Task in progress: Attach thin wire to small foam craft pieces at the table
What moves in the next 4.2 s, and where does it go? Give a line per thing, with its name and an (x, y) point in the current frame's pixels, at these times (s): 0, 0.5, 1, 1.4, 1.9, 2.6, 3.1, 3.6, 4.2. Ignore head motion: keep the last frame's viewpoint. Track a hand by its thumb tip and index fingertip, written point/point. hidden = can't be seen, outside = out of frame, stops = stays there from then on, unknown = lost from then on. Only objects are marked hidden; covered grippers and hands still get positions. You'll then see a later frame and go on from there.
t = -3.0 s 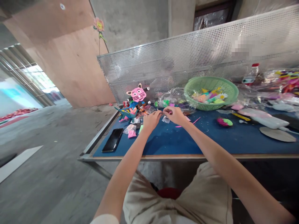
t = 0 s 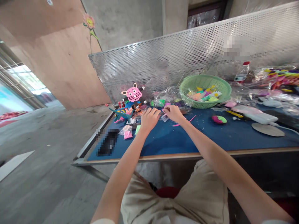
thin bent silver wire: (161, 110) (161, 110) (160, 110) (159, 110) (159, 109) (160, 107) (158, 103) (152, 98) (153, 97)
left hand: (160, 115)/(159, 112) (160, 115)/(159, 113) (158, 115)/(159, 114) (158, 113)/(159, 113) (158, 112)/(158, 110) (159, 111)/(160, 110) (156, 108)/(154, 103) (141, 105)/(146, 105) (152, 107)/(154, 109)
right hand: (165, 110)/(162, 112) (163, 112)/(161, 115) (161, 111)/(160, 114) (161, 110)/(160, 113) (161, 109)/(159, 110) (162, 107)/(160, 110) (162, 107)/(161, 109) (164, 99)/(167, 103) (163, 100)/(166, 103)

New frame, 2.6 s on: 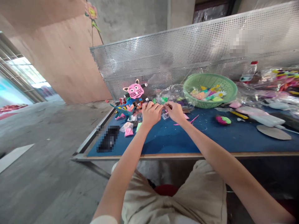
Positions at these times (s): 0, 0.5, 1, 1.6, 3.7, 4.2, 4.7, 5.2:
thin bent silver wire: (163, 105) (161, 101) (156, 96) (157, 94) (149, 99) (155, 99) (159, 101) (158, 104)
left hand: (162, 109)/(163, 108) (159, 106)/(158, 100) (144, 102)/(149, 102) (156, 104)/(157, 107) (142, 100)/(142, 101) (148, 102)/(148, 102) (150, 102)/(150, 103) (147, 104)/(148, 105)
right hand: (165, 105)/(163, 108) (166, 105)/(164, 108) (168, 97)/(171, 101) (167, 98)/(170, 100) (189, 91)/(192, 86) (162, 106)/(160, 103) (165, 106)/(162, 107) (170, 102)/(168, 104)

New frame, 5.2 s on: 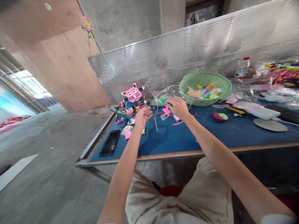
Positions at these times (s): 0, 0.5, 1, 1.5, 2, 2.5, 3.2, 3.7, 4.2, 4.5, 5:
thin bent silver wire: (155, 106) (159, 100) (159, 99) (161, 94) (158, 101) (159, 104) (158, 105) (157, 103) (157, 103) (157, 104) (157, 106)
left hand: (145, 106)/(146, 107) (155, 106)/(149, 97) (156, 105)/(157, 107) (160, 107)/(160, 108) (162, 108)/(162, 112) (160, 108)/(162, 109) (160, 107)/(161, 108) (159, 106)/(160, 107) (157, 106)/(158, 108) stops
right hand: (167, 103)/(165, 105) (165, 98)/(164, 100) (164, 96)/(165, 99) (160, 97)/(160, 101) (157, 103)/(160, 104) (159, 101)/(159, 104) (159, 101)/(160, 101) (159, 102)/(160, 103) (159, 103)/(157, 105) (158, 104)/(157, 106) (161, 109)/(159, 109)

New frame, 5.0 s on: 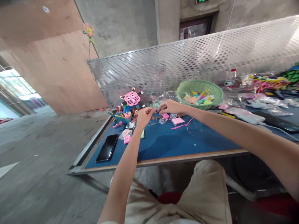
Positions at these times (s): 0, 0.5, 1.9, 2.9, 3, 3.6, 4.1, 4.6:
thin bent silver wire: (157, 110) (158, 112) (158, 98) (156, 99) (156, 99) (156, 105) stops
left hand: (155, 110)/(156, 112) (157, 110)/(156, 113) (157, 110)/(155, 107) (151, 108)/(151, 106) (150, 108)/(151, 105) (163, 112)/(164, 111) (163, 112)/(161, 113) (161, 111)/(162, 113)
right hand: (161, 113)/(158, 113) (161, 116)/(159, 116) (166, 104)/(168, 105) (163, 107)/(163, 107) (164, 107)/(163, 107) (163, 107)/(163, 109) stops

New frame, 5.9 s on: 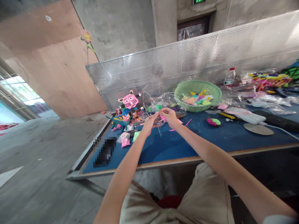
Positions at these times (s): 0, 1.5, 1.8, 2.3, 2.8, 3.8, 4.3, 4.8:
thin bent silver wire: (152, 106) (150, 107) (151, 107) (151, 106) (156, 100) stops
left hand: (157, 112)/(160, 116) (157, 113)/(153, 113) (158, 113)/(154, 114) (157, 113)/(152, 114) (148, 109)/(149, 110) (145, 110)/(145, 110) stops
right hand: (158, 112)/(160, 112) (159, 111)/(157, 112) (158, 110)/(157, 112) (156, 115)/(157, 112) (161, 109)/(165, 108) stops

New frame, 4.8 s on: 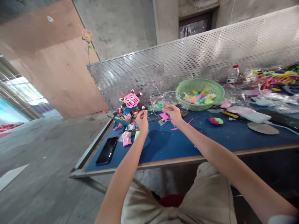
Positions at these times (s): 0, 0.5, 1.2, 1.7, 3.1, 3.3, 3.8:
left hand: (146, 110)/(146, 111) (153, 111)/(154, 111) (150, 110)/(151, 110) (148, 108)/(151, 108) (156, 116)/(153, 109) (151, 114)/(153, 110) (155, 112)/(154, 113)
right hand: (162, 109)/(166, 108) (163, 108)/(167, 107) (163, 111)/(159, 106) (162, 111)/(158, 107) (161, 110)/(158, 114) stops

